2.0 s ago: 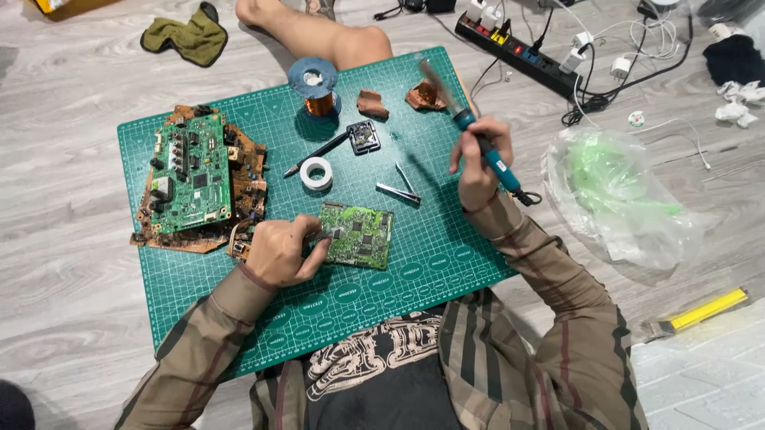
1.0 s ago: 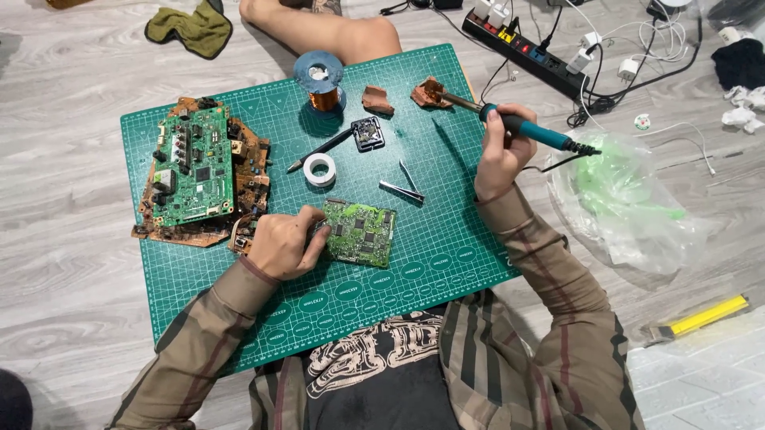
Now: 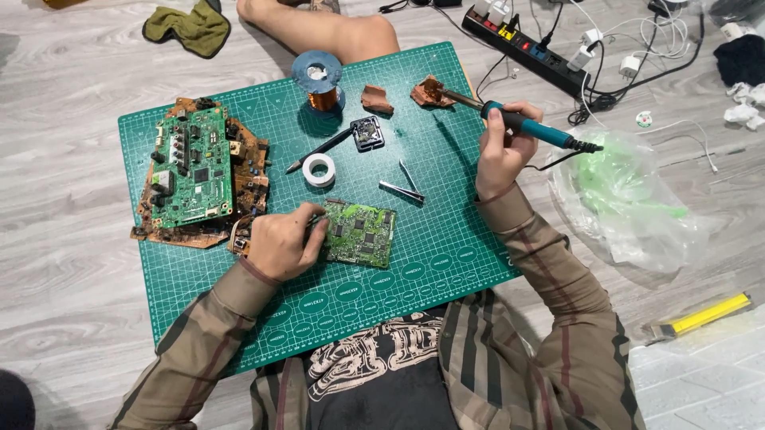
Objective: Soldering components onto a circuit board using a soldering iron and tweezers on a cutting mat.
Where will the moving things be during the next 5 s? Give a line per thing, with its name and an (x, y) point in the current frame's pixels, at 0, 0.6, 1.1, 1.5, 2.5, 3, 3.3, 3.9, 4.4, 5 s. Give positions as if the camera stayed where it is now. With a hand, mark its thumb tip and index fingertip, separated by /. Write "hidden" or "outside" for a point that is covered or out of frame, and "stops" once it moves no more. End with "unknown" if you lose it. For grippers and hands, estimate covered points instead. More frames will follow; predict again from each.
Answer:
teal soldering iron: (509, 119) (507, 120) (504, 117) (506, 116) (486, 119) (482, 118) (488, 117) (488, 119) (487, 118) (480, 118)
curved tweezers: (313, 221) (313, 208) (312, 208) (312, 208) (315, 211) (313, 213) (311, 209) (316, 210) (310, 209) (309, 200)
left hand: (325, 220)/(319, 213) (320, 211)/(314, 206) (319, 210)/(313, 204) (319, 210)/(313, 204) (320, 212)/(318, 205) (318, 211)/(321, 204) (320, 211)/(320, 201) (325, 210)/(322, 203) (320, 206)/(318, 199) (304, 205)/(313, 195)
right hand: (500, 108)/(505, 107) (491, 109)/(498, 111) (486, 107)/(495, 109) (489, 105)/(496, 108) (492, 116)/(488, 111) (478, 121)/(470, 121) (479, 121)/(474, 119) (481, 123)/(472, 122) (480, 121)/(471, 121) (474, 121)/(468, 121)

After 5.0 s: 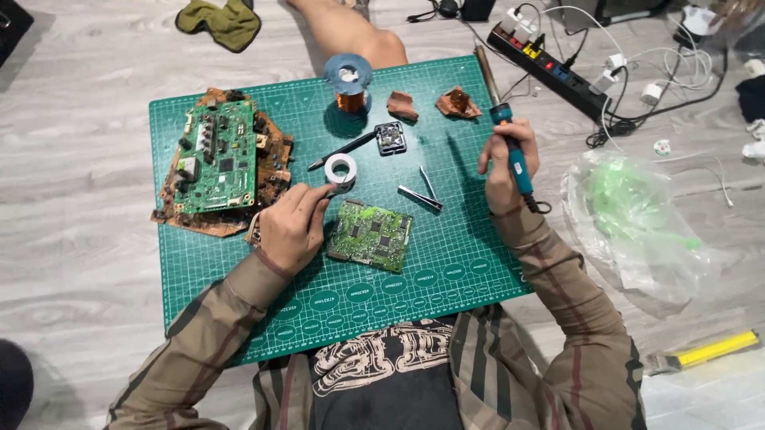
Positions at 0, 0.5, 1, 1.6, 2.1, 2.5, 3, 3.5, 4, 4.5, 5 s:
teal soldering iron: (507, 129) (505, 129) (510, 129) (497, 131) (495, 135) (492, 143) stops
curved tweezers: (331, 192) (327, 198) (325, 198) (322, 199) (318, 201) (330, 205) (333, 205) (333, 205) (332, 204) (326, 197) (332, 205)
right hand: (501, 132)/(495, 131) (499, 132)/(494, 130) (504, 132)/(496, 128) (490, 136)/(482, 135) (494, 137)/(485, 134) (485, 149)/(478, 147) (484, 150)/(473, 150) (483, 150)/(472, 149) (481, 150)/(470, 150) (488, 149)/(474, 150) (493, 142)/(481, 144)

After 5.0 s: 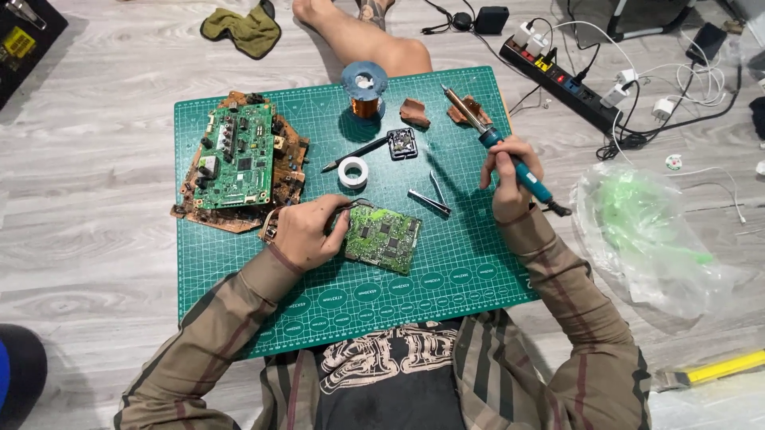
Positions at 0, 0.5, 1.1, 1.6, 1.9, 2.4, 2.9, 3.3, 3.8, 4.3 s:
teal soldering iron: (502, 149) (499, 147) (479, 150) (481, 145) (482, 144) (484, 143) (484, 144) (479, 145) stops
right hand: (504, 150)/(492, 152) (503, 142)/(494, 141) (473, 151)/(468, 146) (478, 143)/(472, 139) stops

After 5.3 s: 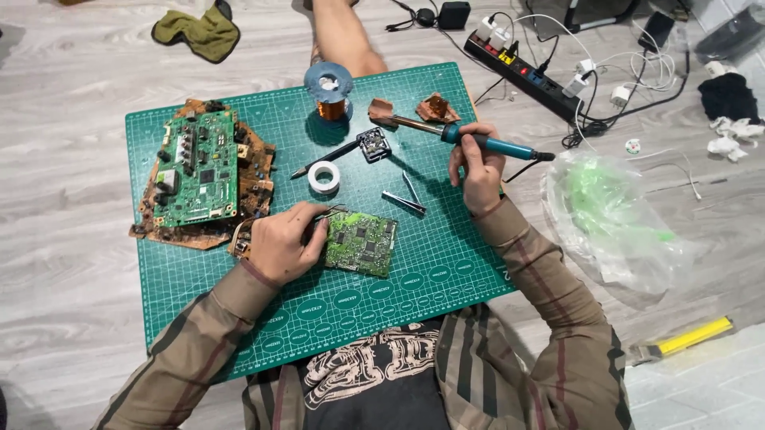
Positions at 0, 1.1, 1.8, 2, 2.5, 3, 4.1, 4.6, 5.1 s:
teal soldering iron: (467, 139) (468, 144) (473, 144) (472, 144) (472, 143) (472, 143) (474, 142) (474, 141) (487, 148)
curved tweezers: (324, 215) (321, 215) (320, 215) (321, 215) (320, 215) (321, 215) (320, 218) (326, 244) (324, 240)
left hand: (327, 218)/(328, 211) (322, 218)/(323, 210) (321, 219)/(325, 211) (321, 219)/(326, 211) (320, 220)/(325, 212) (322, 220)/(325, 212) (321, 223)/(326, 213) (329, 247)/(335, 237) (324, 243)/(325, 234)
right hand: (471, 136)/(463, 131) (471, 141)/(464, 137) (475, 142)/(468, 137) (474, 143)/(468, 138) (474, 142)/(467, 137) (475, 141)/(470, 137) (477, 141)/(471, 137) (477, 140)/(470, 136) (495, 142)/(486, 136)

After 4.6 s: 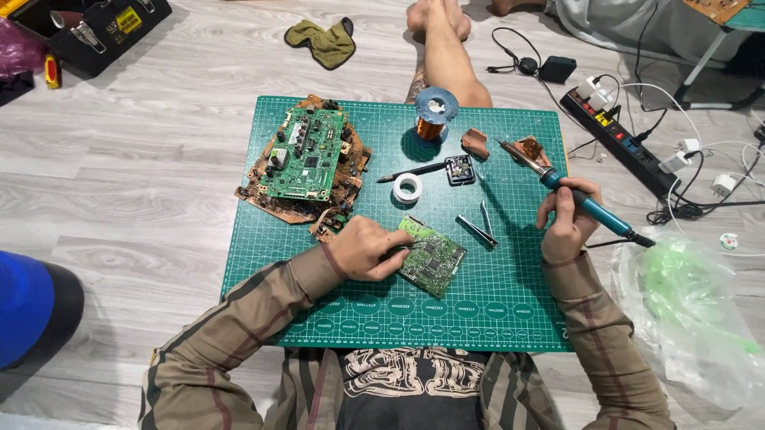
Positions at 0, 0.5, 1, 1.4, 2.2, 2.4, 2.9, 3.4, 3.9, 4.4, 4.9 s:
teal soldering iron: (567, 189) (577, 199) (555, 204) (546, 207) (527, 222) (526, 221) (522, 221) (500, 235) (500, 235) (501, 235) (546, 215)
left hand: (404, 251)/(409, 243) (400, 246)/(401, 239) (399, 242)/(405, 233) (408, 254)/(407, 248) (408, 252)/(398, 252) stops
right hand: (571, 188)/(564, 182) (587, 195)/(579, 187) (570, 195)/(554, 196) (561, 198)/(546, 200) (536, 217)/(526, 216) (534, 217)/(524, 216) (530, 217)/(521, 216) (503, 232)/(495, 229) (503, 232)/(495, 230) (512, 227)/(503, 226) (540, 212)/(527, 215)

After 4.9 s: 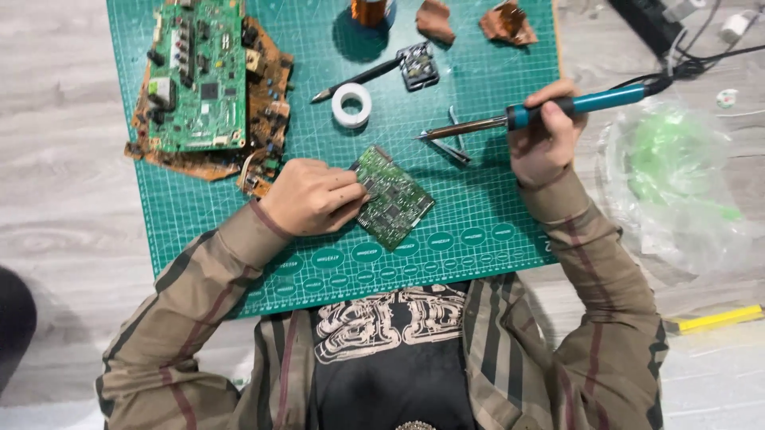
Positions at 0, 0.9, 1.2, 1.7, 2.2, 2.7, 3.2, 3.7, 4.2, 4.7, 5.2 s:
right hand: (532, 109)/(514, 114) (552, 103)/(533, 107) (550, 104)/(533, 109) (544, 106)/(530, 111) stops

